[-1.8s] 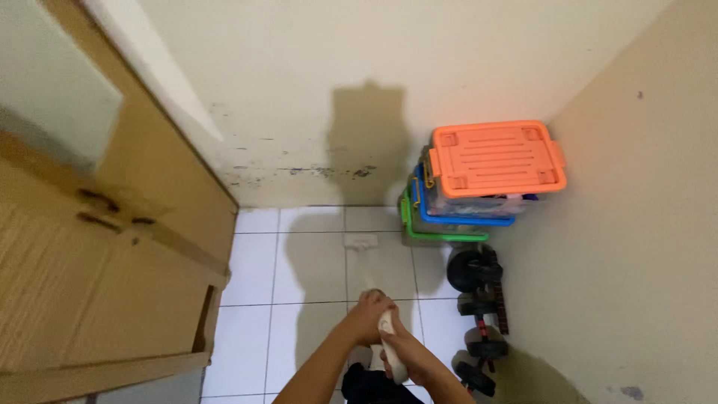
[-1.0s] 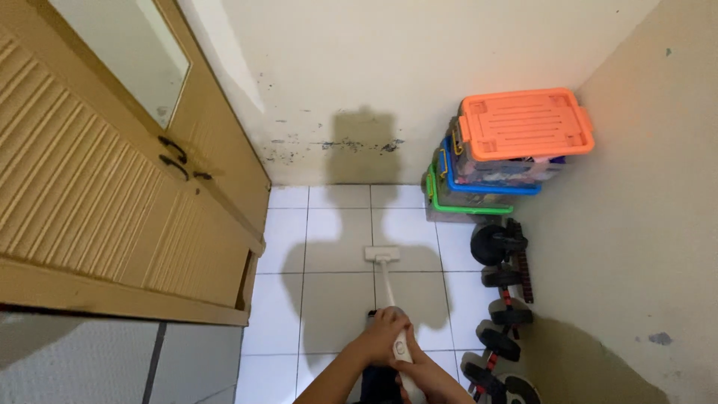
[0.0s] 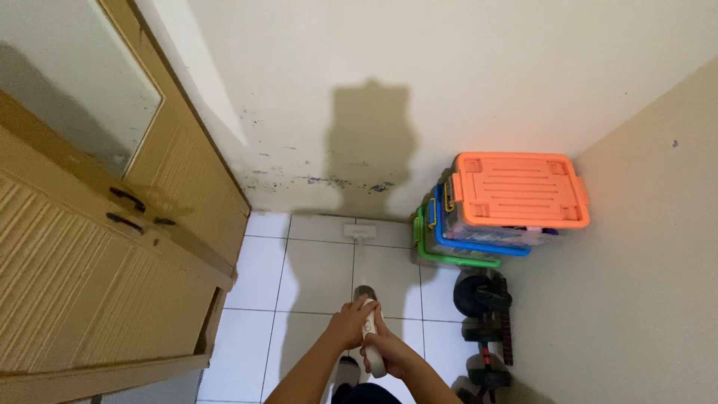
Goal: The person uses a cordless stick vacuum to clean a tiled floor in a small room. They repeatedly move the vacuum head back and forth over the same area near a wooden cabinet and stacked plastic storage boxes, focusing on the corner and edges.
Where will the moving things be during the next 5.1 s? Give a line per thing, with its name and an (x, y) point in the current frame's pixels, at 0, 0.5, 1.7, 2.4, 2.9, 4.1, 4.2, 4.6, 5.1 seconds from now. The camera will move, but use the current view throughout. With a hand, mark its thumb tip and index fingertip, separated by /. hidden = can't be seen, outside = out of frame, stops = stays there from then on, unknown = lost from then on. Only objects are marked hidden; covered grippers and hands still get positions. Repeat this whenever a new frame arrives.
white cordless stick vacuum: (363, 288) (324, 381) (346, 279) (288, 394) outside (300, 302) (287, 327) outside outside
left hand: (371, 338)/(376, 302) outside (349, 325)/(357, 293) outside outside (303, 361)/(318, 324) (291, 387)/(306, 351) outside outside
right hand: (361, 336)/(378, 304) outside (344, 316)/(364, 293) outside outside (296, 348)/(314, 325) (283, 372)/(297, 348) outside outside

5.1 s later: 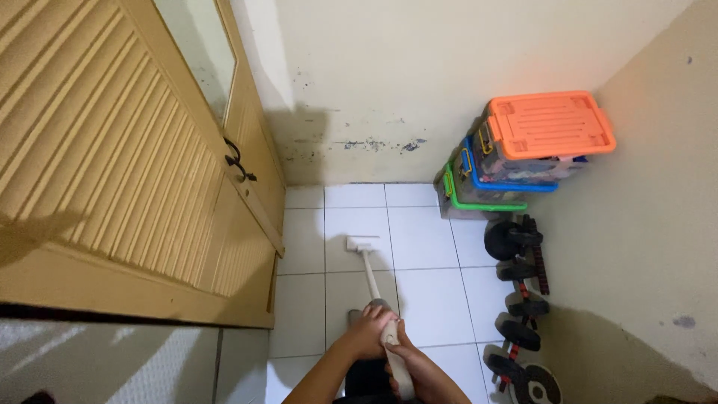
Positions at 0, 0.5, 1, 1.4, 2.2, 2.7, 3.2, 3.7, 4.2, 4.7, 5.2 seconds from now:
white cordless stick vacuum: (376, 297) (377, 212) (375, 207) (362, 264) (353, 267) (353, 192) (348, 226) (325, 314) (332, 273) (336, 201) (333, 232)
left hand: (394, 351)/(397, 320) (391, 252)/(391, 229) (386, 249)/(387, 222) (383, 307)/(381, 285) (368, 315)/(372, 288) (360, 238)/(367, 211) (360, 274)/(363, 247) (342, 359)/(345, 335) (346, 323)/(354, 294) (338, 241)/(342, 215) (349, 274)/(350, 255)
right hand: (389, 341)/(399, 316) (389, 238)/(387, 227) (384, 233)/(390, 220) (358, 307)/(381, 280) (346, 319)/(372, 288) (351, 224)/(369, 203) (346, 262)/(364, 242) (320, 363)/(333, 329) (332, 311)/(345, 289) (331, 224)/(340, 210) (329, 262)/(347, 248)

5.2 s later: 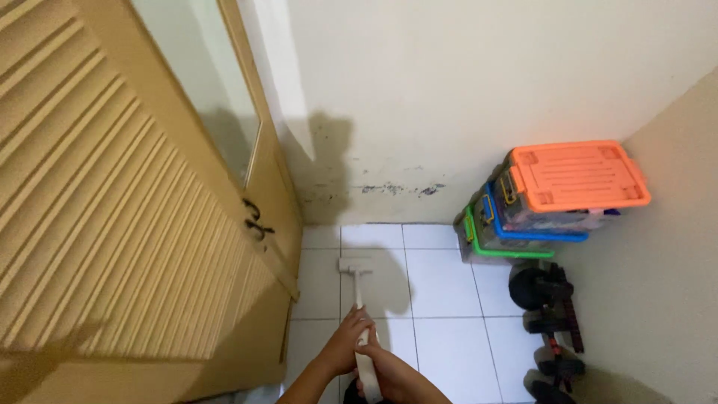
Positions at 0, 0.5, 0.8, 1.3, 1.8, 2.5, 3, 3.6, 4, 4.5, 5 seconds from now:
white cordless stick vacuum: (359, 303) outside (335, 402) (338, 296) (339, 281) outside (321, 374) (327, 276) (323, 304) outside (315, 357)
left hand: (374, 348)/(375, 326) outside outside (350, 338)/(352, 312) (350, 323)/(354, 297) outside outside/(338, 392) (335, 319)/(342, 291) (329, 351)/(337, 323) outside outside/(331, 379)
right hand: (356, 343)/(374, 323) outside outside (338, 327)/(327, 328) (338, 315)/(343, 295) outside outside/(331, 397) (323, 319)/(341, 293) (313, 355)/(338, 322) outside outside/(333, 383)

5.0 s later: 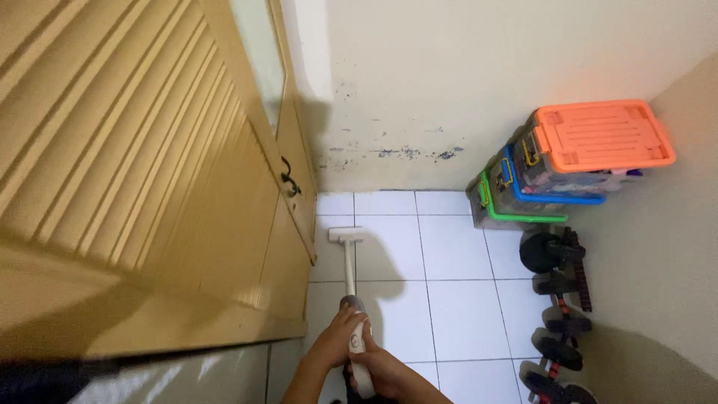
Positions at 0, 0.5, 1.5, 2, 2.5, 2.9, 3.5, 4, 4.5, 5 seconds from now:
white cordless stick vacuum: (351, 295) (350, 215) (361, 338) (365, 274) (373, 208) (380, 254) (383, 354) (381, 284) (381, 206) (379, 234)
left hand: (359, 350)/(365, 316) (358, 221)/(342, 223) outside/(377, 364) (375, 325)/(382, 298) (374, 257)/(385, 225) (392, 310)/(401, 271) outside/(412, 383) (384, 342)/(397, 308) (382, 261)/(389, 225) (388, 294)/(394, 257)
right hand: (347, 351)/(369, 319) (343, 254)/(362, 233) outside/(373, 363) (364, 330)/(381, 297) (373, 249)/(394, 230) (389, 305)/(406, 273) outside/(402, 382) (379, 349)/(391, 311) (379, 245)/(389, 224) (378, 283)/(394, 260)

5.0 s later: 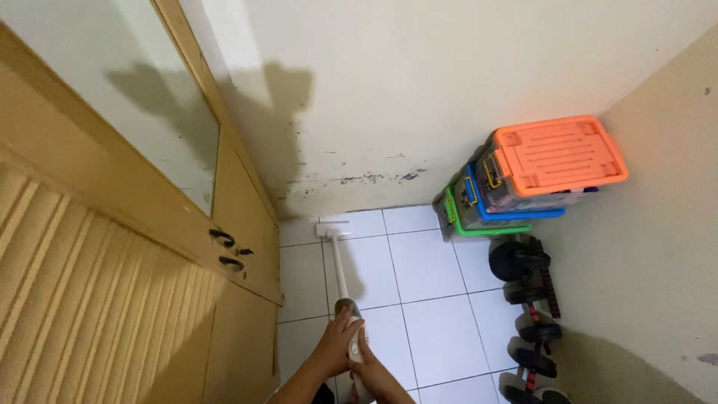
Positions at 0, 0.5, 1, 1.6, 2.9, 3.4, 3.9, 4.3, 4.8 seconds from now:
white cordless stick vacuum: (344, 299) (373, 397) outside (364, 321) outside (392, 342) (372, 297) (398, 374) outside
left hand: (359, 365)/(363, 320) outside outside (375, 380)/(391, 345) outside (406, 402)/(418, 370) (393, 347)/(397, 324) outside outside
right hand: (346, 359)/(363, 325) outside outside (371, 382)/(387, 350) outside outside/(420, 371) (386, 366)/(396, 322) outside outside

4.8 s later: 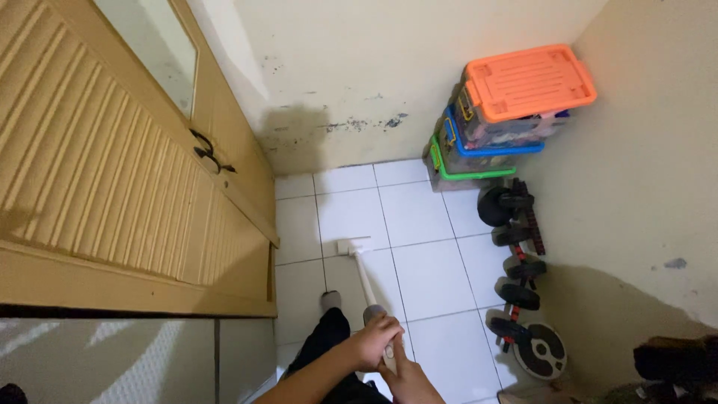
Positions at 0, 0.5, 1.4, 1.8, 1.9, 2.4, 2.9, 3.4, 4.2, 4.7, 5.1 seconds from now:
white cordless stick vacuum: (372, 304) (350, 235) (381, 268) (400, 317) (397, 309) (374, 230) (364, 193) (402, 259) (395, 234) (387, 193) (407, 228)
left hand: (395, 368)/(401, 337) (370, 277)/(373, 261) (405, 319)/(409, 296) (429, 372)/(432, 350) (427, 364)/(428, 339) (384, 282)/(395, 259) (375, 245)/(383, 216) (427, 311)/(434, 287) (409, 285)/(415, 256) (397, 241)/(405, 216) (425, 280)/(433, 257)
right hand: (379, 363)/(398, 328) (353, 275)/(366, 255) (390, 314)/(403, 290) (416, 375)/(428, 342) (415, 367)/(422, 337) (379, 271)/(392, 251) (369, 228)/(379, 210) (420, 304)/(428, 279) (401, 279)/(412, 255) (395, 227)/(409, 211) (419, 268)/(434, 247)

